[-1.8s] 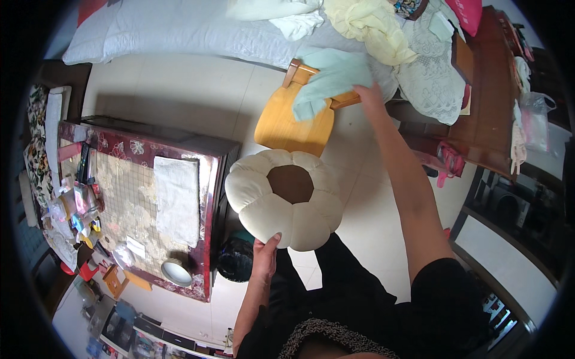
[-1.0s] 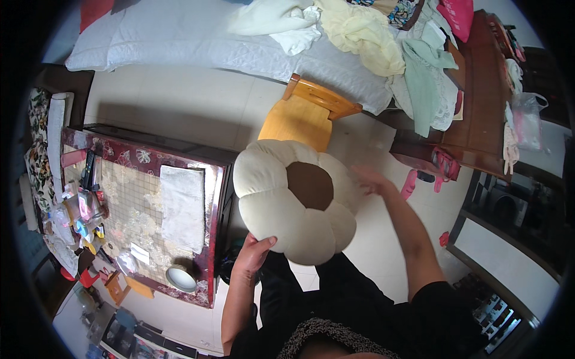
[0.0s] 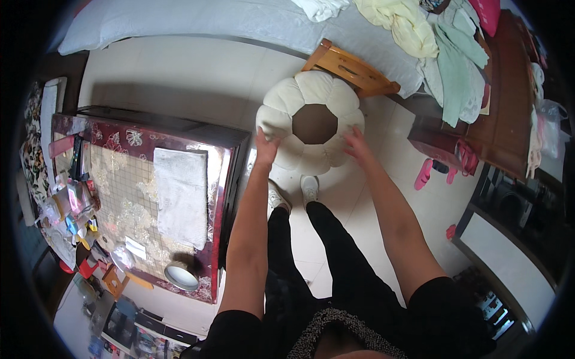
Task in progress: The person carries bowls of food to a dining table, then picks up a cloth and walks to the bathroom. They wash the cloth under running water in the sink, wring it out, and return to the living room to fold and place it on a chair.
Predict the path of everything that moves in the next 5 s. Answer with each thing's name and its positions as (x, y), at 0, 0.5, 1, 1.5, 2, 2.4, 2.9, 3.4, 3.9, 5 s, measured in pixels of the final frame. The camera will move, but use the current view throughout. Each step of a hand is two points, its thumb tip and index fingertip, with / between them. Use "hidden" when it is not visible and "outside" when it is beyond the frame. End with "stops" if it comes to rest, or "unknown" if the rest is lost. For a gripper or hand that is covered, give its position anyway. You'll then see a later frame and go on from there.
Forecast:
cream flower-shaped cushion: (313, 123) (294, 120) stops
left hand: (279, 141)/(260, 127) (281, 281)/(276, 272) (283, 299)/(279, 288) (261, 300)/(260, 296) (268, 294)/(266, 290) (274, 294)/(272, 288) (266, 292)/(264, 287) (259, 293)/(260, 286) (261, 267)/(266, 264) (268, 253)/(277, 246)
right hand: (346, 133)/(355, 128) (356, 226)/(352, 211) (334, 224)/(332, 218) (276, 197)/(279, 190) (201, 218)/(205, 207) (195, 196)/(194, 179) (200, 186)/(210, 165) (179, 187)/(182, 170) (162, 119)/(168, 112) (177, 102)/(188, 92)

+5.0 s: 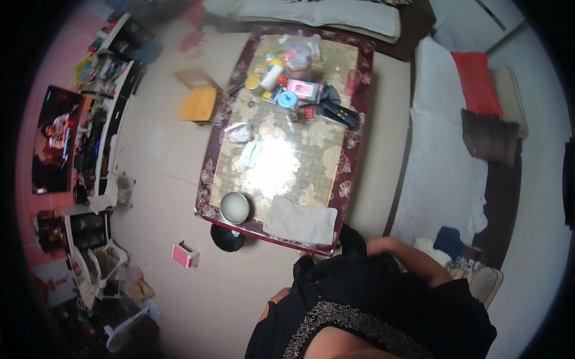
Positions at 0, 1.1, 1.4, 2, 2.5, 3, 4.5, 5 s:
clear plastic bag of packets: (300, 52) (300, 52) (305, 56) (322, 123) (305, 203) stops
small wooden chair: (363, 298) (363, 298) (363, 298) (363, 298) (363, 298) (353, 292) hidden hidden
left hand: (296, 293)/(295, 292) (311, 293)/(310, 292) (313, 295)/(312, 299) (318, 275)/(316, 275) (330, 267)/(327, 261) (334, 285)/(332, 285) (272, 309)/(262, 300) unknown
right hand: (368, 256)/(370, 257) (320, 81)/(323, 72) (308, 56)/(314, 51) (343, 120)/(336, 116) (324, 218)/(323, 216) (323, 236)/(316, 228) (296, 235)/(288, 224) (308, 242)/(299, 233)

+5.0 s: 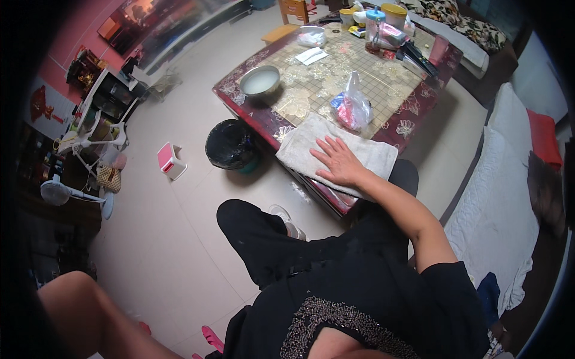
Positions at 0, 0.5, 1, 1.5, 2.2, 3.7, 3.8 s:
clear plastic bag of packets: (352, 109) (352, 109) (352, 109) (352, 109) (323, 90) (332, 123) (332, 124)
folded white towel: (334, 154) (334, 154) (334, 154) (334, 154) (378, 122) (373, 76) (373, 76)
right hand: (319, 172)/(314, 150) (317, 173)/(313, 151) (317, 173)/(313, 151) (316, 176)/(311, 153) (346, 122)/(347, 104) (338, 104)/(337, 100) (339, 104)/(338, 100)

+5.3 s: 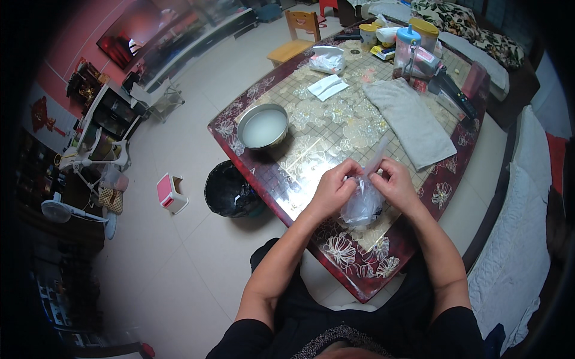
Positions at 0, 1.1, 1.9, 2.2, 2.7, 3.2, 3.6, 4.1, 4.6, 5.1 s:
clear plastic bag of packets: (362, 199) (360, 187) (357, 193) (357, 178) (357, 183) (360, 185) (356, 180) (351, 173) (365, 155) (364, 159)
left hand: (359, 181)/(358, 172) (349, 168)/(348, 169) (346, 165)/(344, 167) (336, 159)/(333, 160) (340, 166)/(336, 160) (331, 158)/(327, 161) (327, 154)/(330, 154) (316, 148)/(314, 148) (328, 152)/(335, 154) (341, 167)/(350, 151)
right hand: (374, 177)/(371, 170) (385, 152)/(377, 153) (366, 168)/(371, 160) (379, 156)/(380, 157) (373, 166)/(368, 161) (392, 163)/(388, 161) (381, 168)/(377, 162) (409, 143)/(402, 134) (416, 136)/(415, 123) (381, 156)/(385, 152)

